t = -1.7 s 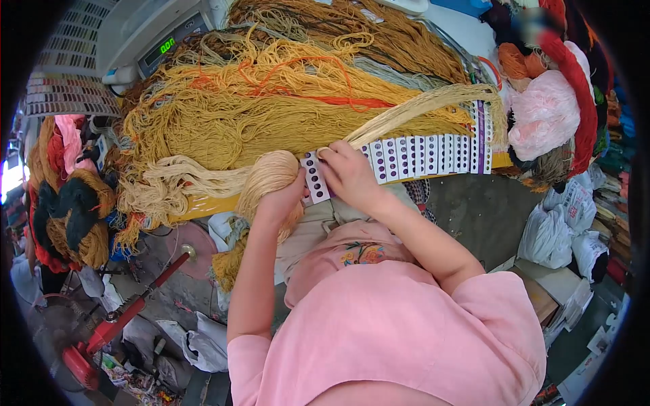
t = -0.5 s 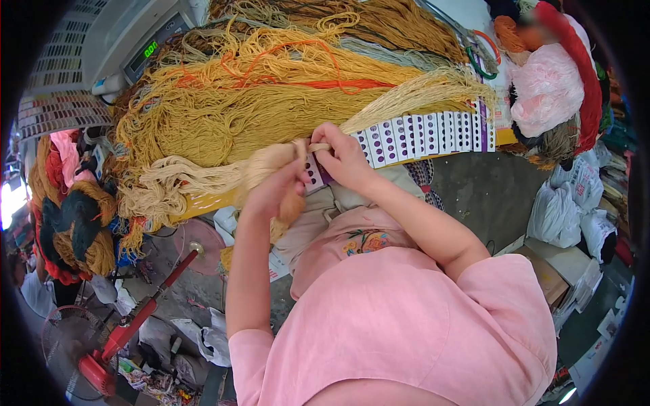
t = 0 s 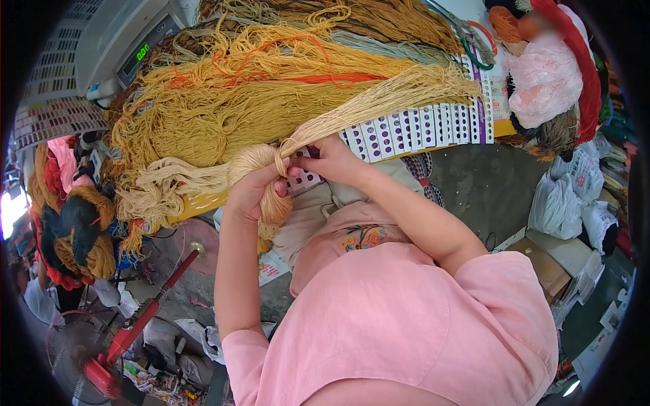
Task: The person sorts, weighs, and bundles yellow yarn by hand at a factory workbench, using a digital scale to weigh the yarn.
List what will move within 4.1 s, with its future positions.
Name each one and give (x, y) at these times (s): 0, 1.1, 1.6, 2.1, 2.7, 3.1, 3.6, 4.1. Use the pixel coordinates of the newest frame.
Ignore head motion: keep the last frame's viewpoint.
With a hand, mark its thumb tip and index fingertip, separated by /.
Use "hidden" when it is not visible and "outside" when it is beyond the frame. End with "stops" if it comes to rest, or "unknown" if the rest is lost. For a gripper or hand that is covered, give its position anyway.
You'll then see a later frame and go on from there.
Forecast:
large beige yarn hank: (258, 175) (234, 166) (156, 241) (210, 247) (196, 256) (184, 265) (179, 277) (239, 283)
thin beige yarn bundle: (361, 108) (201, 172) (223, 165) (194, 164) stops
thin beige yarn bundle: hidden hidden hidden hidden hidden (142, 312) (132, 315) (212, 102)
white and purple perforated yarn card: (303, 171) (286, 172) (276, 177) hidden hidden hidden hidden (264, 188)
left hand: (284, 161)/(291, 159) (261, 155)/(260, 156) (144, 220)/(151, 210) (197, 241)/(215, 207) (205, 244)/(209, 220) (179, 252)/(186, 241) (165, 269)/(169, 270) (227, 315)/(224, 308)
right hand: (296, 162)/(289, 153) (297, 149)/(293, 141) (288, 163)/(282, 142) (230, 227)/(228, 229) (214, 241)/(214, 244) (191, 241)/(190, 244) (185, 238)/(180, 240) unknown

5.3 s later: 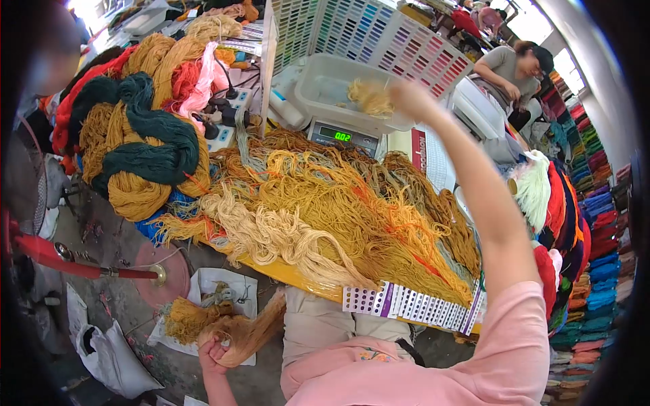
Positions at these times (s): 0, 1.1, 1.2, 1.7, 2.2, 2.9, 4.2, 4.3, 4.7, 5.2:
large beige yarn hank: (240, 336) (316, 303) (309, 304) (276, 333) (297, 328) (328, 340) (335, 339) (334, 338) (334, 338) (329, 337)
thin beige yarn bundle: (373, 97) (389, 113) (389, 113) (378, 108) (364, 297) (389, 310) (393, 316) (391, 315) stops
left hand: (208, 340)/(214, 339) (328, 292)/(344, 278) (324, 293)/(336, 281) (262, 349)/(276, 348) (324, 330)/(330, 327) (352, 338)/(345, 324) (355, 329)/(358, 327) (353, 329)/(356, 326) (356, 330)/(358, 326) (349, 331)/(349, 320)
right hand: (395, 92)/(394, 91) (344, 294)/(340, 292) (351, 282)/(347, 279) (347, 168)/(351, 167) (352, 327)/(344, 333) (376, 336)/(361, 338) (375, 335)/(365, 342) (375, 334)/(364, 341) (373, 334)/(364, 342) (370, 333)/(367, 338)

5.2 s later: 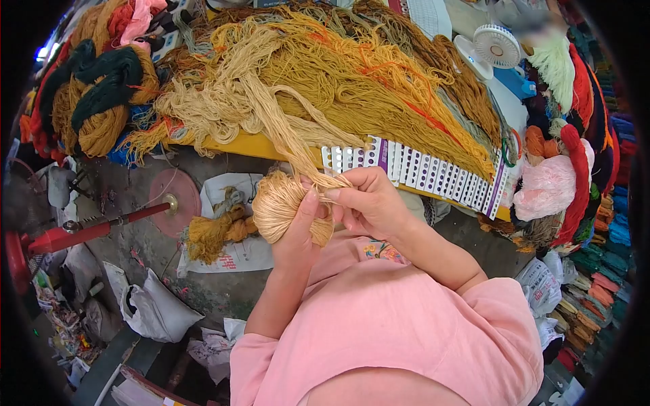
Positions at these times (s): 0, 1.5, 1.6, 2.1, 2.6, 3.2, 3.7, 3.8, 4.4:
large beige yarn hank: (283, 206) (286, 205) (287, 205) (284, 204) (185, 238) (196, 307) (236, 266) (243, 255) (242, 222)
thin beige yarn bundle: (278, 127) (278, 129) (278, 130) (274, 125) (372, 69) outside outside outside outside
left hand: (309, 196)/(308, 181) (309, 193)/(315, 180) (313, 193)/(316, 181) (304, 188)/(310, 177) (144, 249)/(145, 254) (184, 325)/(185, 320) (224, 274)/(227, 275) (229, 270)/(233, 270) (259, 247)/(273, 244)
right hand: (332, 195)/(330, 203) (329, 200)/(329, 207) (328, 202)/(329, 209) (335, 187)/(329, 192) outside unknown

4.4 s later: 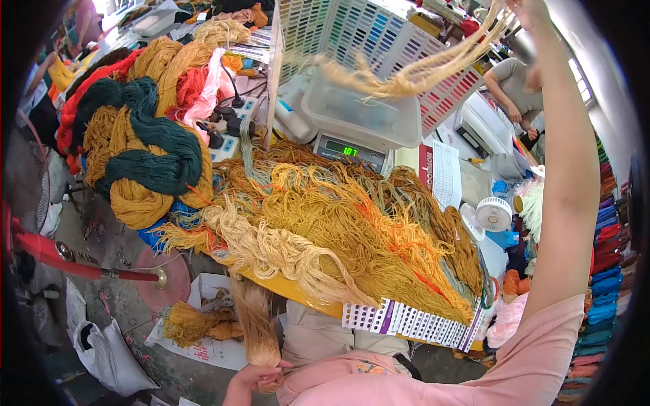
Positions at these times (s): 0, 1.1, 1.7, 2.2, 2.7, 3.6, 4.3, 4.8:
large beige yarn hank: (261, 345) (282, 347) (258, 359) (323, 373) (377, 373) (373, 357) (194, 344) (170, 368)
thin beige yarn bundle: (411, 78) (376, 129) (351, 201) (344, 343) (375, 348) (422, 353) (379, 257) (427, 230)
left hand: (276, 369)/(286, 368) (290, 359)/(299, 363) (236, 378)/(245, 383) (327, 367)/(339, 369) (372, 369)/(389, 362) (390, 351)/(393, 343) (151, 356)/(154, 357) (148, 378)/(150, 374)
right hand: outside (397, 182)/(399, 163) (309, 282)/(313, 281) (351, 342)/(356, 342) (402, 361)/(399, 357) (415, 352)/(408, 351) (509, 177)/(508, 179) (514, 126)/(503, 127)

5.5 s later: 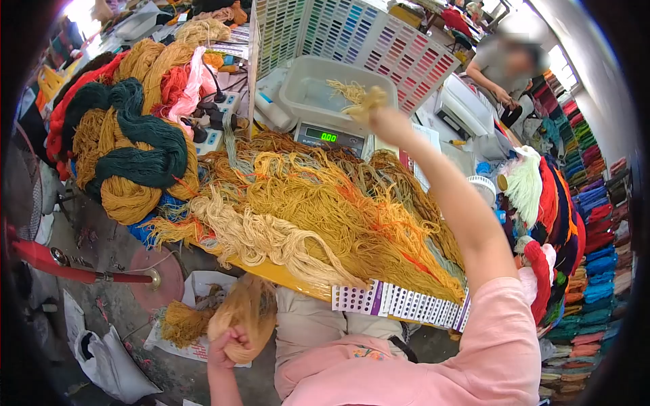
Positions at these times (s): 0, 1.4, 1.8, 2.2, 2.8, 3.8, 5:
large beige yarn hank: (242, 320) (290, 299) (258, 318) (274, 333) (322, 339) (309, 330) (197, 347)
thin beige yarn bundle: (359, 99) (364, 111) (362, 123) (303, 271) (326, 301) (305, 297) (325, 218)
left hand: (225, 336)/(231, 334) (300, 286)/(312, 280) (233, 326)/(240, 332) (246, 330)/(260, 343) (301, 328)/(334, 299) (328, 323)/(329, 307) (160, 372)/(160, 369)
right hand: (379, 116)/(374, 111) (349, 231)/(348, 223) (321, 204)/(323, 203) (316, 281)/(321, 282) (344, 330)/(337, 326) (347, 321)/(339, 318) (446, 103)/(443, 106)

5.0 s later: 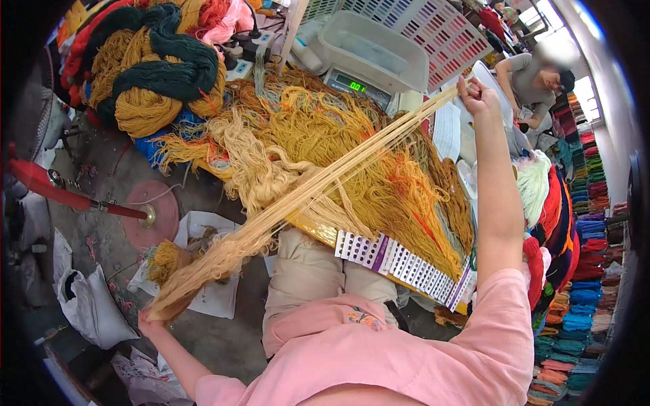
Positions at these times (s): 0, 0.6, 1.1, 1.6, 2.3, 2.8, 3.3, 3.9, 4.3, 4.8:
large beige yarn hank: (183, 287) (190, 310) (211, 287) (257, 259) (317, 244) (316, 247) (315, 241) (243, 251) (242, 245) (301, 274)
thin beige yarn bundle: (340, 164) (365, 79) (392, 38) (377, 61) (377, 61) (377, 61) (377, 61) (375, 60) (329, 151) (297, 207)
left hand: (140, 312)/(141, 309) (162, 314)/(166, 316) (179, 288)/(183, 289) (246, 262)/(275, 253) (324, 228)/(346, 223) (327, 234)/(346, 230) (329, 225)/(345, 218) (204, 257)/(207, 269) (216, 242)/(226, 264) (272, 261)/(289, 286)
right hand: (476, 78)/(474, 80) outside outside (385, 156)/(387, 148) (347, 238)/(343, 241) (358, 240)/(352, 241) (350, 235)/(345, 234) (386, 106)/(387, 104) (310, 276)/(303, 275) (347, 268)/(328, 231)

